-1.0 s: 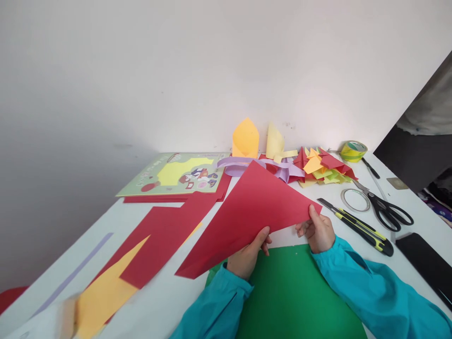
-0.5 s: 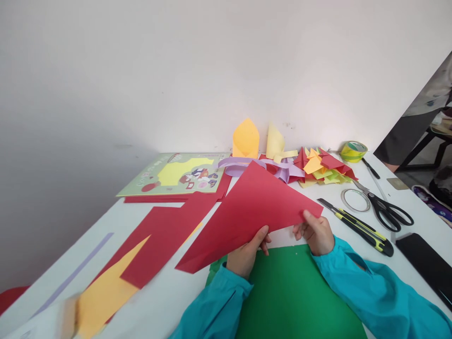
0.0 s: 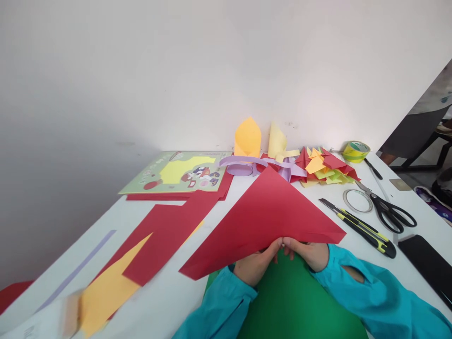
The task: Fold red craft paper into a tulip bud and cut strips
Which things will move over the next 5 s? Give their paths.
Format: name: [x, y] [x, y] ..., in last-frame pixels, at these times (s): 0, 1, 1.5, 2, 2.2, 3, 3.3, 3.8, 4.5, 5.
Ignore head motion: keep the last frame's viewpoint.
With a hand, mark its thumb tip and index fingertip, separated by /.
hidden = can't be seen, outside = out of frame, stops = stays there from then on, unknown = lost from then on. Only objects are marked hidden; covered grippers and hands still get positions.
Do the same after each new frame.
red triangular craft paper: [268, 211] [279, 209] [287, 207] [290, 205] [291, 204] [290, 204] [275, 211] [283, 211] [283, 197] [275, 206]
left hand: [281, 243]/[280, 258] [275, 227]/[273, 246] [256, 215]/[256, 233] [238, 210]/[243, 226] [234, 210]/[240, 226] [241, 220]/[250, 230] [281, 239]/[280, 257] [280, 236]/[278, 259] [246, 213]/[250, 227] [273, 243]/[280, 242]
right hand: [283, 236]/[283, 250] [286, 231]/[290, 252] [290, 227]/[292, 246] [294, 224]/[295, 242] [296, 223]/[297, 240] [296, 222]/[297, 240] [287, 233]/[289, 251] [285, 232]/[285, 251] [310, 208]/[302, 222] [310, 211]/[299, 227]

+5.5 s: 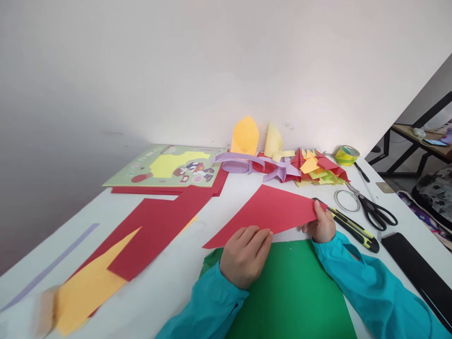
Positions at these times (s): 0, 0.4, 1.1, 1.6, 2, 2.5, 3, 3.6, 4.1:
red triangular craft paper: [266, 210] [270, 209] [260, 208] [267, 210] [273, 199] [268, 208] [279, 202] [286, 204] [294, 200]
left hand: [268, 239]/[276, 237] [268, 246]/[277, 240] [266, 238]/[271, 239] [270, 243]/[274, 243] [287, 240]/[285, 245] [279, 231]/[276, 246] [262, 217]/[261, 234] [274, 226]/[271, 238] [251, 212]/[249, 222]
right hand: [316, 200]/[304, 220] [291, 222]/[287, 240] [303, 207]/[297, 231] [290, 220]/[287, 235] [287, 223]/[283, 244] [281, 230]/[279, 243] [287, 222]/[285, 235] [282, 229]/[281, 241] [289, 221]/[289, 233]

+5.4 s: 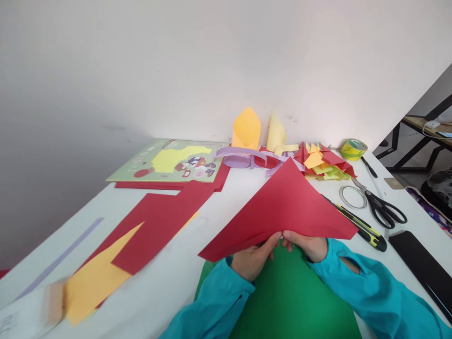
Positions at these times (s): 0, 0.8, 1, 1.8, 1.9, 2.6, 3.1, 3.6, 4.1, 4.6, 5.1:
red triangular craft paper: [287, 203] [290, 200] [293, 198] [297, 194] [294, 195] [281, 204] [278, 205] [275, 204] [272, 205] [267, 202] [256, 200]
left hand: [280, 233]/[274, 256] [263, 215]/[266, 230] [253, 209]/[258, 230] [246, 209]/[253, 227] [258, 214]/[259, 229] [280, 232]/[272, 258] [281, 232]/[273, 258] [274, 223]/[277, 245] [280, 229]/[272, 257] [275, 226]/[273, 249] [266, 220]/[267, 237]
right hand: [283, 230]/[283, 243] [287, 222]/[284, 238] [289, 219]/[286, 236] [296, 211]/[293, 228] [294, 213]/[291, 231] [284, 226]/[286, 249] [283, 228]/[283, 246] [290, 218]/[286, 244] [284, 223]/[283, 242] [298, 211]/[283, 230] [295, 212]/[289, 227]

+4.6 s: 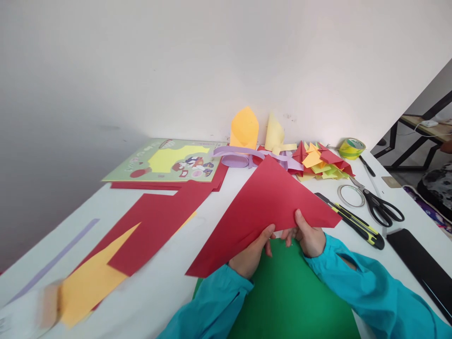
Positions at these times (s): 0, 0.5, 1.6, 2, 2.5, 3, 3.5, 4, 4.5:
red triangular craft paper: [265, 202] [254, 200] [275, 197] [284, 189] [268, 200] [273, 209] [272, 209] [271, 209] [270, 206]
left hand: [273, 226]/[271, 248] [264, 220]/[265, 237] [267, 216]/[265, 230] [240, 203]/[237, 215] [269, 232]/[275, 231] [269, 231]/[271, 229] [270, 233]/[272, 232] [264, 233]/[271, 228] [259, 230]/[269, 221]
right hand: [296, 210]/[281, 229] [293, 211]/[287, 226] [289, 216]/[289, 235] [308, 199]/[301, 218] [294, 210]/[292, 233] [308, 204]/[319, 196] [279, 231]/[280, 231] [282, 226]/[282, 228] [281, 221]/[281, 226]

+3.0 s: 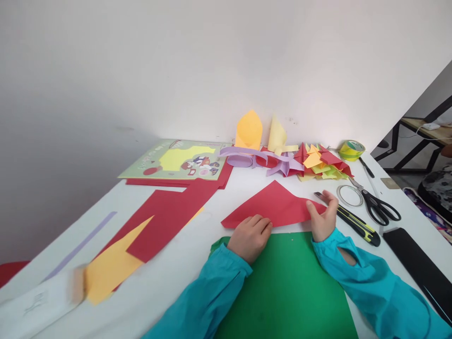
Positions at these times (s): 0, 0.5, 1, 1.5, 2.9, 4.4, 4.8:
right hand: [307, 202]/[318, 195] [280, 226]/[281, 227] [283, 221]/[283, 224] [282, 217]/[282, 222] [284, 222]/[283, 220] [286, 221]/[281, 217] [281, 222]/[282, 217]

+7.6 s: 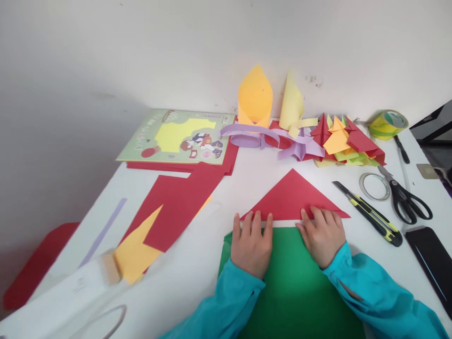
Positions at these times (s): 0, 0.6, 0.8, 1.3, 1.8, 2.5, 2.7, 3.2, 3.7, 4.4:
left hand: [267, 228]/[270, 216] [271, 223]/[273, 218] [271, 225]/[273, 219] [274, 234]/[272, 219] [277, 246]/[257, 219] [277, 239]/[268, 214] [273, 237]/[260, 215] [269, 236]/[248, 216] [279, 241]/[273, 219] [280, 238]/[273, 218]
right hand: [298, 222]/[302, 211] [285, 209]/[282, 202] [279, 211]/[273, 198] [275, 212]/[272, 196] [276, 212]/[272, 194] [276, 212]/[272, 194] [276, 212]/[272, 194] [276, 212]/[272, 194] [276, 212]/[272, 194] [312, 214]/[311, 195]

